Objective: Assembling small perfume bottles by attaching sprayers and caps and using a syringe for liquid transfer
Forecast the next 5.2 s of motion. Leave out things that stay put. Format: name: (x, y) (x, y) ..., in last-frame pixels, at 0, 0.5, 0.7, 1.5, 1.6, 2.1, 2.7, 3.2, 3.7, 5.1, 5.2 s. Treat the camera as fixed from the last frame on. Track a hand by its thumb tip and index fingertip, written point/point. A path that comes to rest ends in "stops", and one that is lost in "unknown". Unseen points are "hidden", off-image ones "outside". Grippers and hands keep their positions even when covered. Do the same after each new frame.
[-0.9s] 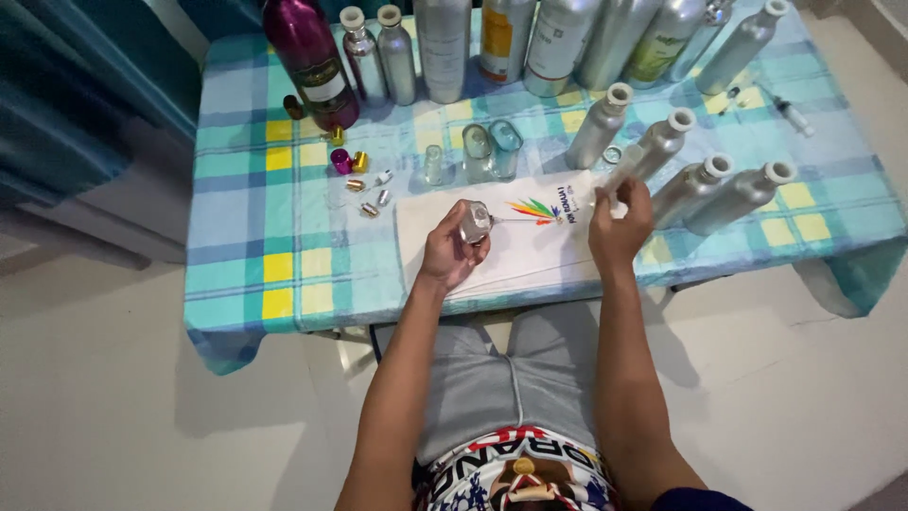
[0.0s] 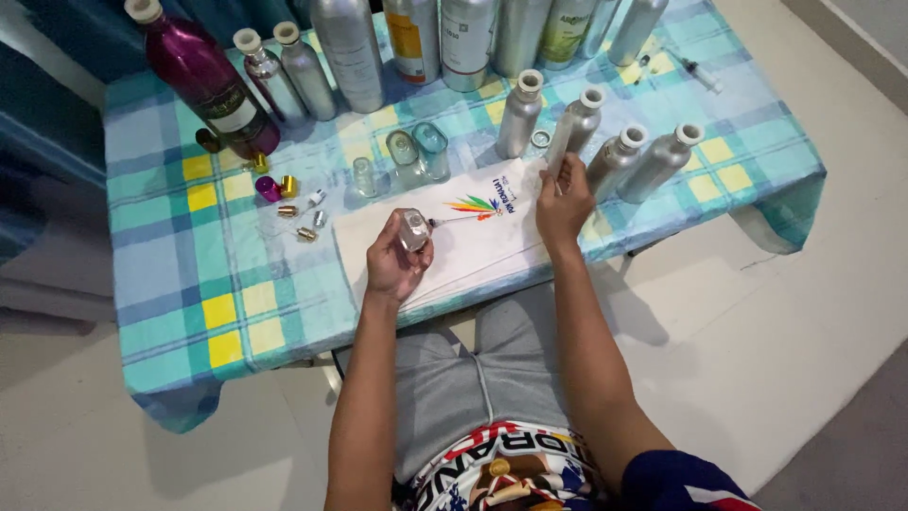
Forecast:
small clear glass perfume bottle: (413, 229) (409, 227) (405, 226) (384, 228) (383, 227) (384, 228) (402, 231) (453, 245) (464, 149) hidden hidden
clear plastic measuring cylinder: (559, 145) (513, 156) (498, 163) (454, 177) (451, 176) (435, 191) stops
left hand: (395, 214)/(414, 218) (390, 213)/(410, 216) (384, 213)/(407, 216) (358, 215)/(388, 214) (359, 216)/(388, 215) (359, 216)/(387, 213) (380, 219)/(401, 214) (355, 224)/(384, 217) (351, 222)/(377, 235) stops
right hand: (547, 170)/(564, 153) (497, 182)/(511, 163) (479, 184)/(495, 168) (448, 201)/(457, 183) (443, 202)/(453, 184) (421, 216)/(443, 176) (392, 249)/(412, 226) (452, 256)/(459, 239) (455, 157)/(476, 157) (431, 145)/(433, 110) (422, 148)/(426, 111)

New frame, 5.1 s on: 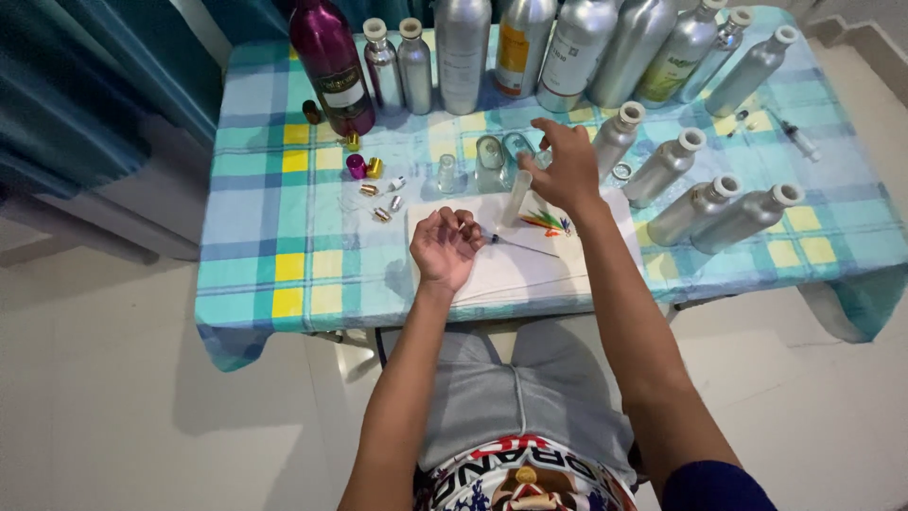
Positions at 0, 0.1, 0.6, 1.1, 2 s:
blue-tinted glass perfume bottle: (516, 150) (516, 150) (522, 151) (550, 103) (469, 232)
left hand: (435, 211)/(453, 228) (436, 210)/(454, 227) (435, 211)/(454, 222) (438, 214)/(459, 220) (446, 210)/(470, 210)
right hand: (522, 155)/(533, 123) (513, 156)/(524, 123) (509, 161)/(532, 136) (540, 116)/(573, 82) (458, 246)/(482, 212)

